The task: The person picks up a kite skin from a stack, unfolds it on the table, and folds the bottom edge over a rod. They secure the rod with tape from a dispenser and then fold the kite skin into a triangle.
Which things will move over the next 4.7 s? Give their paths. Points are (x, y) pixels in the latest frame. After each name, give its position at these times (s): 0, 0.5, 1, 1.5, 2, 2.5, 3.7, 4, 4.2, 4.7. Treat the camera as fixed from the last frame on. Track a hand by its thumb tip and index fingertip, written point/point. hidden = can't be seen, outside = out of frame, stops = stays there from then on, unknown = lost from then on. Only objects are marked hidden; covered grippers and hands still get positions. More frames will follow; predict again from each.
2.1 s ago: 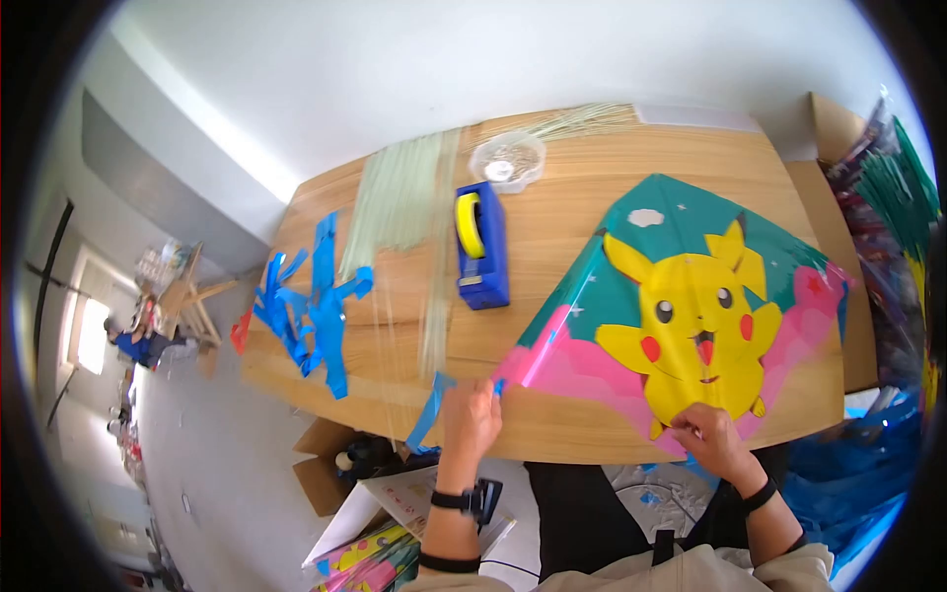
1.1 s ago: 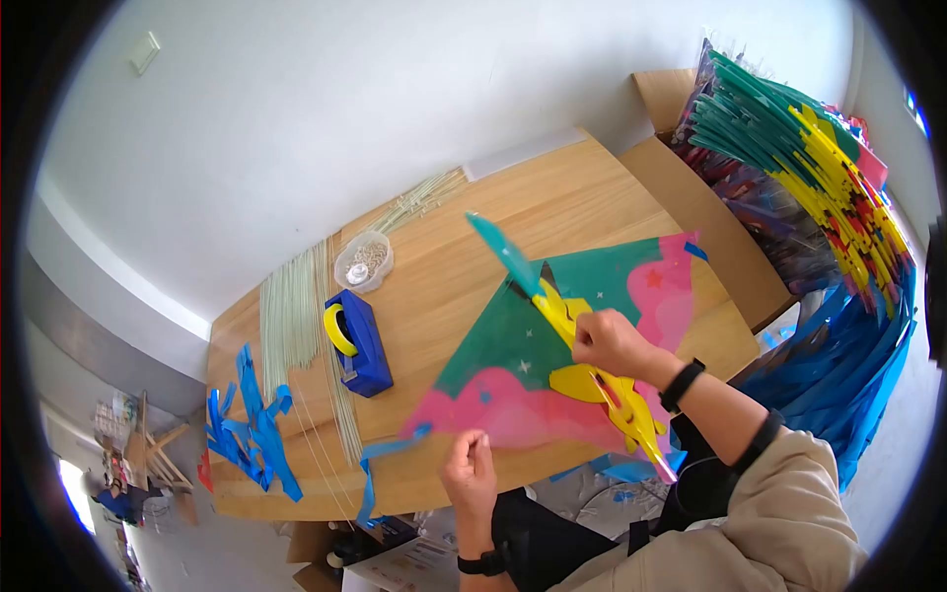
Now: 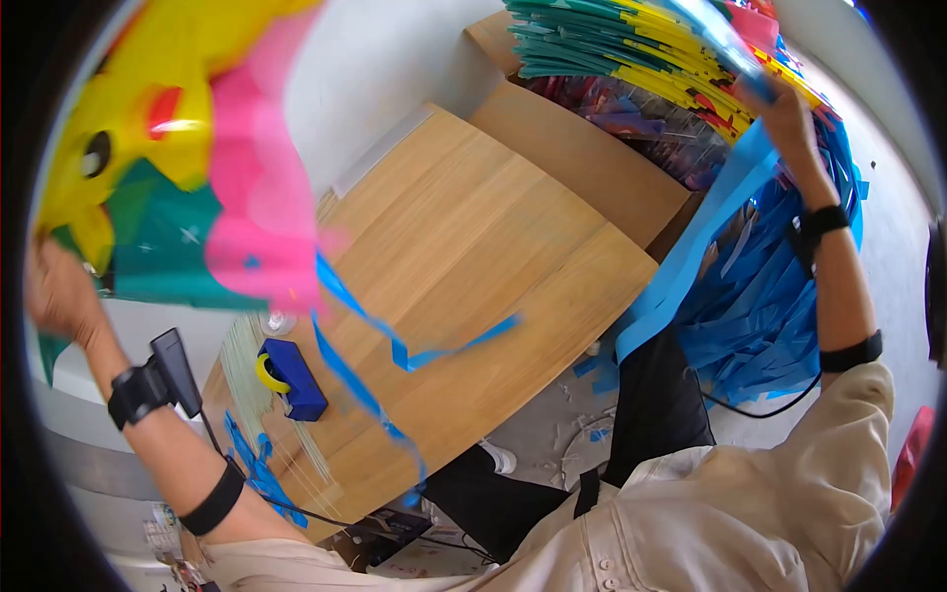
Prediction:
Pikachu kite with blue tails: (170, 155) (382, 288) (440, 298) (433, 310) (427, 307) (433, 306) (459, 297) (451, 296) (453, 296) (439, 309)
right hand: (737, 89)/(741, 85) (724, 215)/(709, 168) (520, 306)/(511, 315) (561, 281)/(565, 251) (533, 370)/(509, 332) (541, 370)/(519, 331) (568, 348)/(562, 298) (564, 352)/(558, 299) stops

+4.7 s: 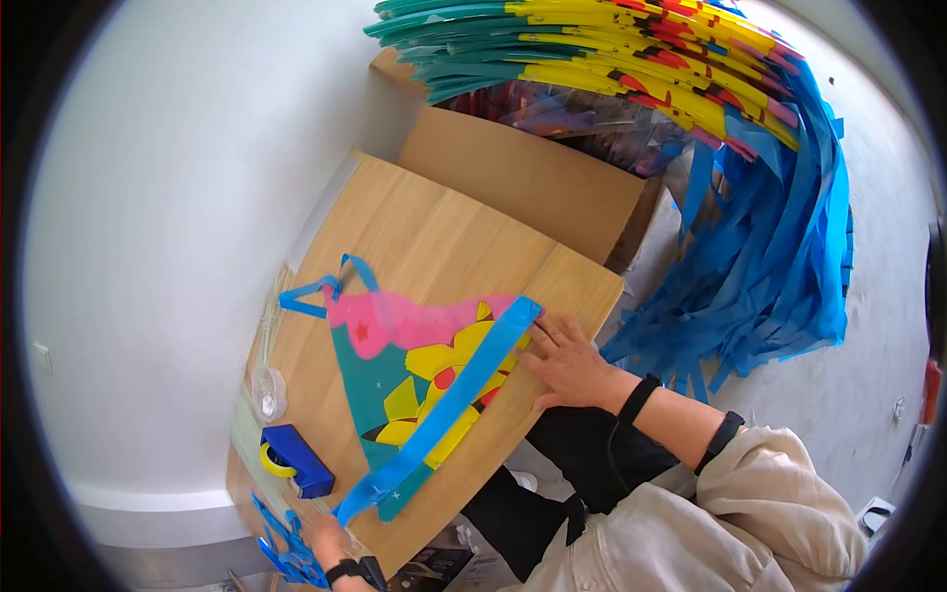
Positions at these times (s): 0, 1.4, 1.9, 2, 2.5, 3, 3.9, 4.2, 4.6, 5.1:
Pikachu kite with blue tails: (407, 377) (416, 360) (409, 373) (407, 374) (401, 383) (401, 384) (400, 386) (409, 377) (378, 406) (401, 387)
left hand: (354, 527)/(342, 513) (466, 395)/(463, 391) (457, 414)/(449, 412) (447, 435)/(437, 429) (412, 478)/(404, 464) (405, 481)/(398, 477) (403, 518)/(391, 509) (344, 537)/(339, 532) (451, 424)/(427, 400) (434, 476)/(408, 462)
right hand: (536, 406)/(519, 352) (528, 384)/(529, 329) (521, 361)/(510, 319) (519, 366)/(506, 317) (517, 369)/(504, 318) (518, 370)/(502, 321) (445, 499)/(415, 461) unknown

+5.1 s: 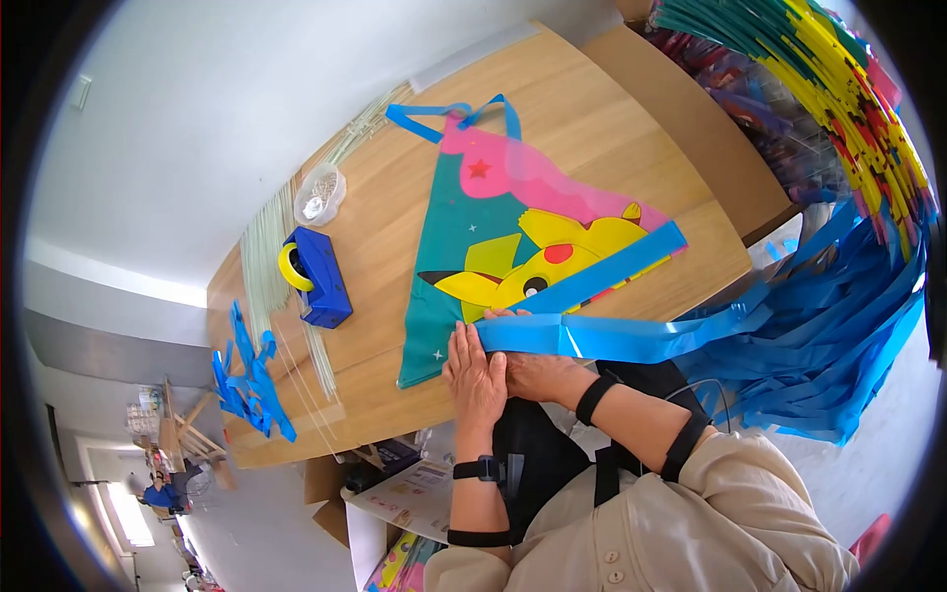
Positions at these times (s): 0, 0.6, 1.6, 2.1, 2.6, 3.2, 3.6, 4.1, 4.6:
Pikachu kite with blue tails: (515, 240) (516, 238) (521, 234) (535, 229) (532, 231) (519, 235) (502, 244) stops
left hand: (499, 353)/(470, 326) (499, 350)/(473, 326) (505, 357)/(476, 327) (691, 281)/(684, 226) (640, 226)/(639, 221) (507, 320)/(493, 314) (508, 322)/(501, 313) (520, 353)/(498, 330) (514, 340)/(495, 323)
right hand: (490, 381)/(481, 329) (496, 388)/(485, 334) (666, 245)/(669, 231) (666, 240)/(669, 228) (671, 244)/(674, 230) (672, 238)/(670, 225) (672, 249)/(653, 237) (670, 272)/(651, 239) (671, 266)/(644, 230)

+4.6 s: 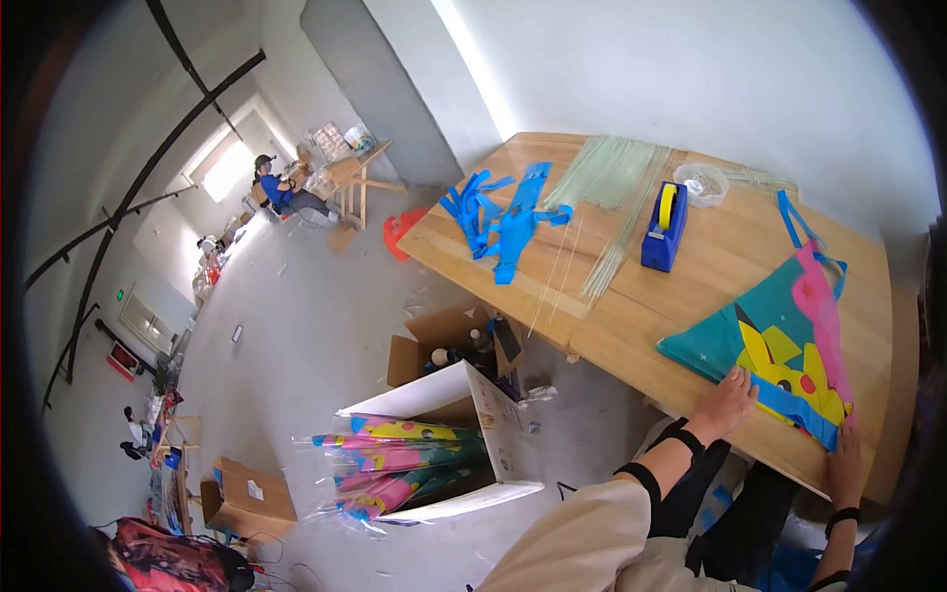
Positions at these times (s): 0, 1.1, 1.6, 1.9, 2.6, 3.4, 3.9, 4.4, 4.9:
bundle of long pale rods: (624, 229) (624, 229) (624, 229) (624, 229) (624, 229) (624, 229) (648, 197) (640, 203) (623, 245)
left hand: (749, 400)/(750, 379) (755, 364)/(769, 361) (765, 353)/(773, 353) (766, 351)/(770, 352) (764, 350)/(768, 349) (716, 305)/(715, 295) (613, 264)/(598, 263) (598, 269)/(590, 266) (571, 319)/(563, 318)
right hand: (838, 454)/(848, 418) (853, 414)/(851, 409) (844, 411)/(847, 415) (845, 408)/(848, 409) (851, 413)/(857, 397) (759, 405)/(784, 375) (761, 401)/(785, 374) unknown

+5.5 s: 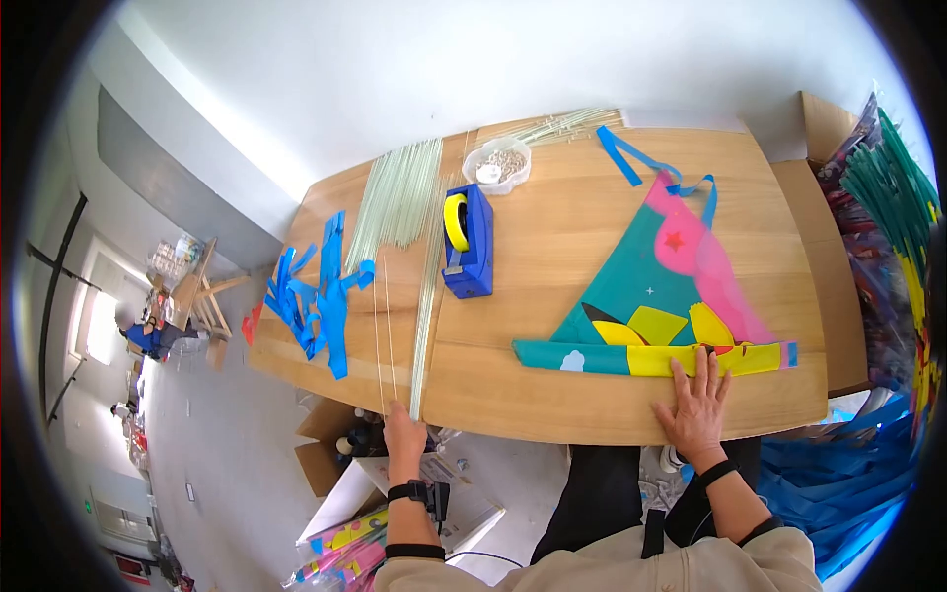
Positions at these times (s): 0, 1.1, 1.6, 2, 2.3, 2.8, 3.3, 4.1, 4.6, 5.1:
bundle of long pale rods: (431, 289) (545, 217) (536, 205) (531, 228) stops
thin pale stick: hidden hidden (428, 239) (416, 267) (414, 267) (401, 262) (412, 232) (403, 231) (397, 205) hidden
left hand: (419, 422)/(401, 412) (487, 370)/(483, 373) (493, 314)/(491, 314) (425, 316)/(416, 316) (417, 315)/(408, 314) (421, 285)/(415, 283) (421, 268)/(422, 270) (409, 270)/(408, 270) (401, 219)/(395, 214) (485, 308)/(480, 308)

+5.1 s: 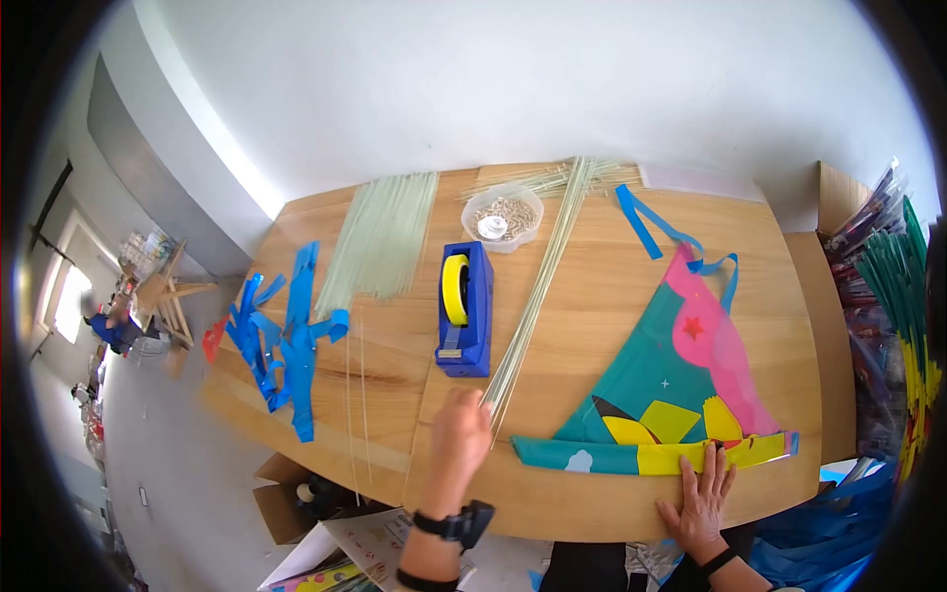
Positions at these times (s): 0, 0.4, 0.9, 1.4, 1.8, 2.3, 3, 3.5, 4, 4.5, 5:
single long pale rod: hidden hidden hidden (532, 269) (674, 457) (682, 451) (702, 454) (707, 457) (681, 462) (683, 460) hidden
left hand: (487, 402)/(481, 402) (482, 407)/(475, 404) (469, 417)/(467, 407) (471, 420)/(471, 411) (537, 477)/(547, 474) (619, 464)/(625, 457) (624, 461)/(630, 459) (623, 463)/(629, 459) (623, 466)/(632, 460) (488, 357)/(439, 326) (483, 378)/(427, 350)
right hand: (661, 505)/(688, 463) (666, 507)/(692, 465) (668, 506)/(695, 466) (667, 509)/(695, 468) (670, 507)/(696, 466) (669, 505)/(695, 464) (673, 506)/(703, 466) (674, 511)/(711, 470) (670, 504)/(703, 465) (670, 502)/(701, 462) unknown

